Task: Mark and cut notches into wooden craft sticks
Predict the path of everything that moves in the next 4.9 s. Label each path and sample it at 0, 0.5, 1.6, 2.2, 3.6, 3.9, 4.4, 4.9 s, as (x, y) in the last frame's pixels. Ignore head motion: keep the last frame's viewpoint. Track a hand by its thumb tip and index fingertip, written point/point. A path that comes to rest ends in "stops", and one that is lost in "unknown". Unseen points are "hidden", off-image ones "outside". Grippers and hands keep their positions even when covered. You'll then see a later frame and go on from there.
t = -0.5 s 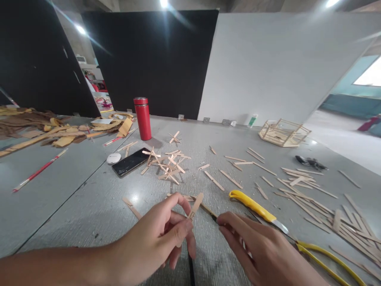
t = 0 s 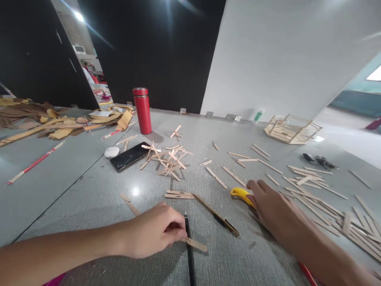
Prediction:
wooden craft stick: (190, 241) (192, 247) (211, 239) (213, 232) (213, 234) stops
slim black and gold craft knife: (217, 216) (207, 208) (268, 262) (260, 243) (255, 256) (257, 259) (260, 259) (261, 258)
left hand: (191, 233)/(180, 249) (187, 237)/(193, 242) outside/(224, 255) (210, 277)/(225, 244) (208, 278)/(223, 244) (207, 278)/(222, 243) (208, 276)/(224, 243) (209, 278)/(224, 240)
right hand: (253, 198)/(246, 200) (230, 214)/(205, 208) (215, 224)/(227, 246) (216, 217)/(228, 241) (216, 222)/(230, 245) stops

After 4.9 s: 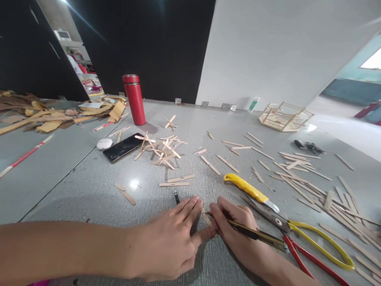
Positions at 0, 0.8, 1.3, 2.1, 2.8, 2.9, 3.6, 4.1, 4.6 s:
slim black and gold craft knife: (249, 232) (247, 233) (256, 236) (247, 231) (245, 234) (246, 236) (249, 237) (247, 226) (231, 201)
right hand: (210, 203)/(223, 224) (208, 206)/(221, 225) (214, 203)/(224, 226) (210, 205)/(223, 226) (209, 206)/(221, 226) (209, 206)/(221, 226) (211, 206)/(222, 226) (207, 205)/(218, 221) (217, 198)/(220, 216)

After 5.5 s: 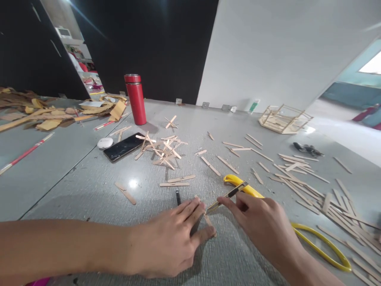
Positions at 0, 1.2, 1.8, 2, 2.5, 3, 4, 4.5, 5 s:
wooden craft stick: (207, 218) (207, 218) (207, 219) (207, 218) (208, 219) (209, 222) (207, 216) (212, 222) (212, 224)
slim black and gold craft knife: (227, 196) (223, 203) (227, 203) (226, 204) (222, 225) (218, 222) (222, 222) (224, 222) hidden
left hand: (200, 254)/(214, 226) (200, 253)/(215, 226) (200, 254)/(214, 226) (201, 253)/(215, 228) (200, 248)/(221, 225) (199, 247)/(218, 226) (198, 249)/(218, 230) (205, 259)/(223, 238) (202, 254)/(222, 237)
right hand: (220, 197)/(240, 215) (218, 213)/(210, 209) (221, 214)/(215, 216) (224, 211)/(219, 214) (223, 223)/(207, 221) (221, 222)/(213, 225) (232, 204)/(221, 201) (226, 221)/(221, 225) unknown

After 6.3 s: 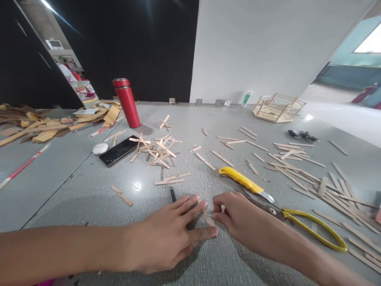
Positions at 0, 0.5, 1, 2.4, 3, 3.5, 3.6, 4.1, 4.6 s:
wooden craft stick: (208, 218) (208, 216) (194, 220) (198, 217) (197, 215) stops
slim black and gold craft knife: hidden hidden (227, 189) hidden hidden hidden hidden hidden (239, 207)
left hand: (197, 246)/(219, 230) (199, 246)/(220, 230) (180, 215)/(187, 222) (193, 217)/(201, 218) (179, 242)/(192, 215) (161, 249)/(192, 215) (158, 252)/(192, 216) (146, 251)/(191, 218) (170, 232)/(196, 209)

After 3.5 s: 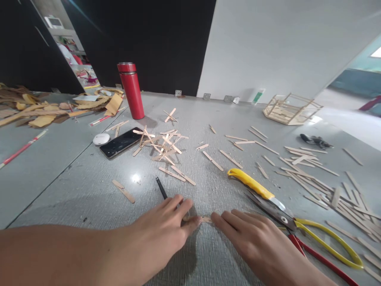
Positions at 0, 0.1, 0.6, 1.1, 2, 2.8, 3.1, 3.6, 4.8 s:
wooden craft stick: (204, 219) (204, 219) (203, 219) (203, 218) (199, 209) (198, 224) (200, 219) (218, 228) (201, 220)
slim black and gold craft knife: hidden hidden hidden (252, 215) (227, 212) (227, 211) (227, 213) (252, 223) hidden
left hand: (164, 252)/(199, 219) (161, 255)/(198, 219) (149, 254)/(198, 221) (174, 235)/(204, 213) (197, 197)/(192, 217) (195, 242)/(191, 234) (197, 238)/(192, 238) (203, 221)/(199, 235) (195, 218)/(186, 231)
right hand: (231, 232)/(217, 230) (233, 232)/(217, 230) (230, 228)/(219, 236) (237, 223)/(216, 226) (246, 235)/(225, 212) (226, 217)/(228, 227) (224, 217)/(224, 224) (230, 218)/(234, 234) (230, 236)/(205, 217)

